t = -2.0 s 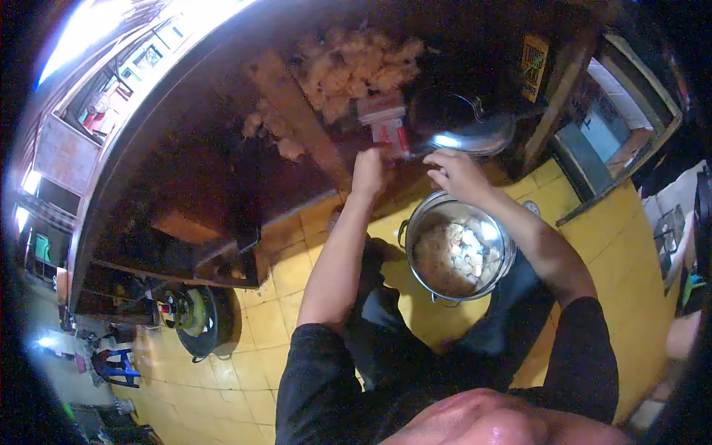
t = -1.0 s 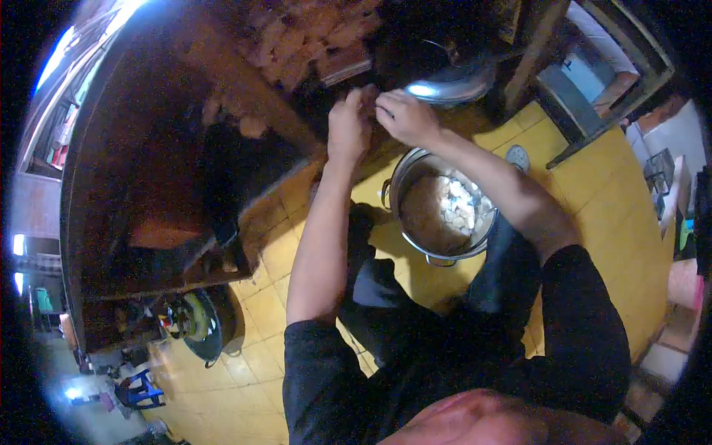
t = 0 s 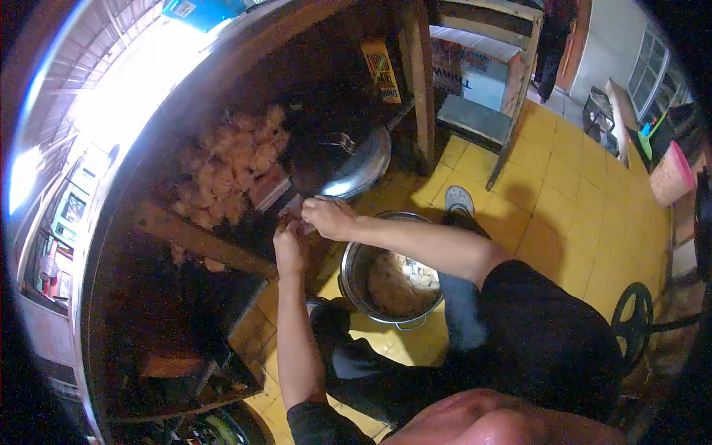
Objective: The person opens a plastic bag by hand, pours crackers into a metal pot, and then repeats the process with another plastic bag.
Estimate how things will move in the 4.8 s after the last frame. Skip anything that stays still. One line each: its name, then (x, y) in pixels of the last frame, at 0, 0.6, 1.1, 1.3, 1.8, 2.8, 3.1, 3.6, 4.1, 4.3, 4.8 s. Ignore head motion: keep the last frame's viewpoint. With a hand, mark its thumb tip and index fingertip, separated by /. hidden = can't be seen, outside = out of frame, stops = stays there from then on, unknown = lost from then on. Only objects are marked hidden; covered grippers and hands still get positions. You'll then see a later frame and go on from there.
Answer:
clear plastic bag: hidden (304, 221) (301, 220) (304, 209) (330, 192) (331, 232) (320, 246) (316, 260) (327, 263) (332, 259) (332, 250)
red and white pack of plastic bags: (293, 209) (288, 210) (284, 214) (279, 216) (286, 213) stops
left hand: (299, 229)/(300, 220) (291, 223)/(292, 216) (292, 224)/(288, 213) (283, 218)/(280, 204) (293, 207)/(293, 211) (313, 228)/(308, 225) (310, 242)/(302, 234) (304, 260)/(301, 251) (310, 256)/(312, 248) (315, 252)/(317, 244) (312, 244)/(317, 235)
right hand: (311, 216)/(309, 218) (307, 211)/(309, 211) (308, 204)/(307, 206) (316, 189)/(316, 192) (356, 160)/(355, 160) (354, 233)/(361, 242) (408, 286)/(407, 276) (426, 302)/(424, 293) (417, 290)/(411, 284) (405, 284)/(396, 284) (371, 266)/(366, 264)

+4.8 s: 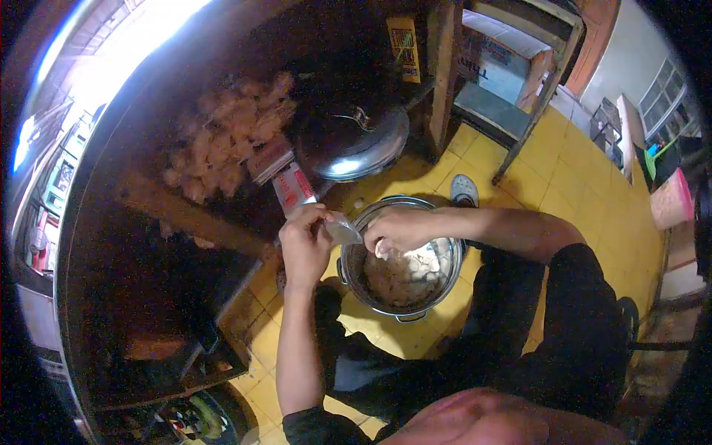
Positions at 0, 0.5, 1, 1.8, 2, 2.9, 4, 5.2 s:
clear plastic bag: (343, 231) (326, 226) (322, 228) (311, 226) (309, 231) (313, 230) (331, 223) (314, 189)
single white cracker: (383, 249) (356, 228) (413, 350) hidden hidden hidden hidden hidden
handful of white crackers: hidden hidden hidden hidden hidden hidden (385, 205) (356, 190)
left hand: (320, 223)/(326, 214) (304, 223)/(309, 213) (299, 222)/(305, 213) (293, 221)/(294, 213) (289, 224)/(291, 215) (296, 227)/(297, 217) (372, 220)/(363, 195) (355, 209)/(347, 183)
right hand: (381, 252)/(376, 248) (366, 222)/(363, 215) (444, 317)/(442, 304) (355, 218)/(351, 218) (383, 265)/(374, 255) (393, 286)/(387, 277) (378, 204)/(374, 207) (348, 200)/(344, 182)

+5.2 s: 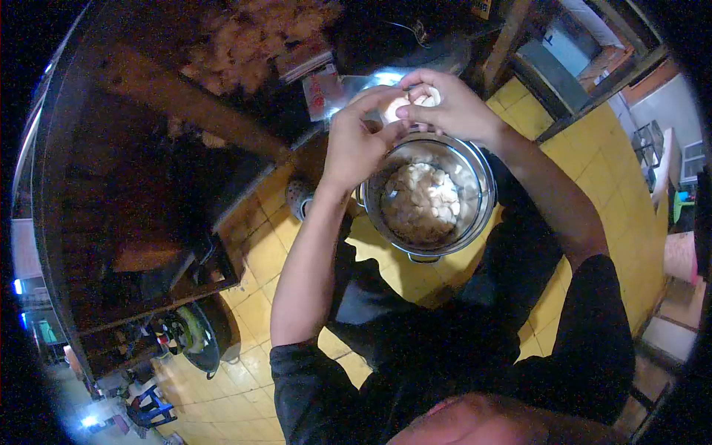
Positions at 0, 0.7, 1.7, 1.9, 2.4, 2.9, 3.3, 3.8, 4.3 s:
clear plastic bag: (362, 91) (372, 120) (351, 168) (371, 147) (401, 147) (393, 151) (414, 150) (392, 177) (392, 176)
handful of white crackers: (412, 105) (411, 114) (399, 128) (398, 122) (413, 119) (404, 115) (403, 134) hidden hidden
left hand: (408, 125)/(404, 93) (374, 111)/(375, 94) (341, 130)/(340, 130) (367, 107)/(373, 101) (388, 109)/(395, 106) (373, 119)/(381, 115) (386, 109)/(395, 104) (405, 134)/(401, 124) (374, 140)/(368, 130)
right hand: (401, 113)/(397, 93) (398, 109)/(391, 98) (406, 123)/(387, 108) (405, 110)/(388, 97) (399, 122)/(395, 97) (414, 98)/(397, 84) (403, 112)/(400, 98) (403, 137)/(393, 116) (384, 141)/(380, 130)

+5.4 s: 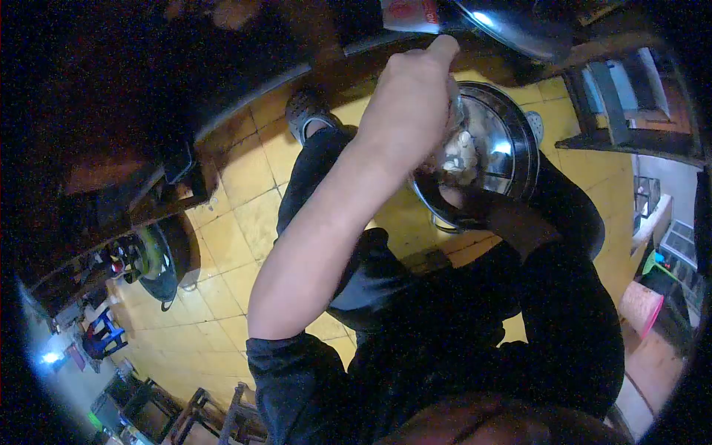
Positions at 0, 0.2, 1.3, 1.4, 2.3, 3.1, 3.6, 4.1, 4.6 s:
clear plastic bag: (451, 125) (452, 127) (526, 143) (520, 142) (499, 133) (512, 123) (470, 100) (469, 100) (489, 107)
left hand: (441, 88)/(453, 57) (433, 92)/(453, 74) (540, 101)/(539, 94) (535, 98)/(534, 93) (532, 101)/(522, 91) (506, 79)/(517, 66) (453, 87)/(460, 70) (451, 91)/(457, 68) (485, 115)/(487, 77)
right hand: (436, 188)/(435, 180) (438, 187)/(436, 179) (529, 99)/(527, 90) (528, 103)/(525, 93) (521, 125)/(516, 112) (527, 126)/(530, 95) (457, 183)/(452, 167) (443, 187)/(439, 179) (517, 139)/(510, 122)

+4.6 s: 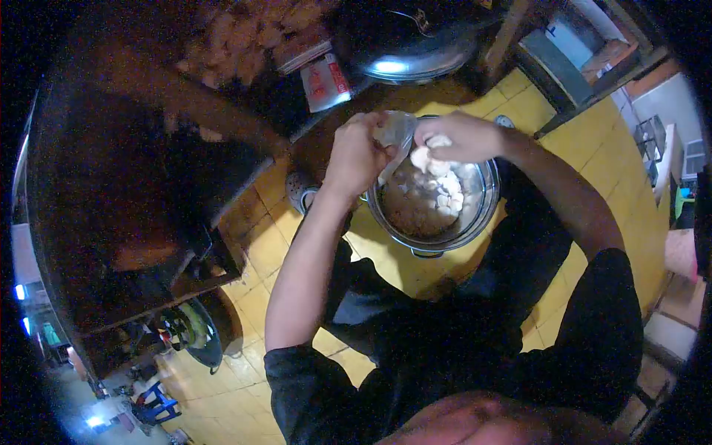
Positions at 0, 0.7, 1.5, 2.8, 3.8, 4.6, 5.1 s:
clear plastic bag: (395, 140) (415, 149) (419, 158) (441, 122) (358, 68) (409, 91) (439, 152)
handful of white crackers: (431, 155) (425, 123) hidden hidden hidden hidden hidden
left hand: (393, 148)/(384, 116) (425, 138)/(413, 110) (426, 119)/(395, 79) (451, 125)/(451, 126) (407, 76)/(412, 100) (408, 115)/(411, 135) (416, 114)/(407, 116)
right hand: (435, 154)/(425, 142) (426, 112)/(421, 103) (419, 136)/(412, 111) (448, 49)/(441, 80) (433, 58)/(429, 89) (426, 125)/(410, 110) (423, 101)/(425, 100)

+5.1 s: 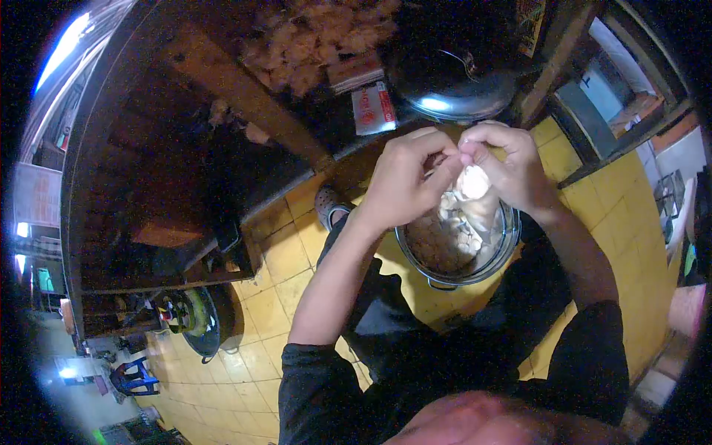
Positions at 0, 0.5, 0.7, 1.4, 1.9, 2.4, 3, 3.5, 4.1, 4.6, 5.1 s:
clear plastic bag: (474, 191) (462, 139) (458, 135) (450, 186) (464, 165) (460, 161) (466, 168) (450, 181) (455, 179) (461, 184) (452, 175)
left hand: (460, 155)/(451, 156) (469, 163)/(463, 152) (468, 158)/(459, 144) (443, 139)/(443, 131) (458, 141)/(453, 132) (460, 151)/(453, 142) (466, 167)/(457, 148) (446, 142)/(441, 136) (451, 148)/(455, 140) (452, 150)/(452, 143) (448, 148)/(451, 136)
right hand: (467, 145)/(468, 143) (467, 140)/(471, 135) (466, 138)/(467, 134) (461, 140)/(454, 123) (467, 126)/(467, 121) (466, 141)/(463, 135) (470, 154)/(470, 159) (460, 149)/(458, 140) (465, 143)/(474, 143) (465, 161)/(472, 153) (464, 150)/(466, 146)

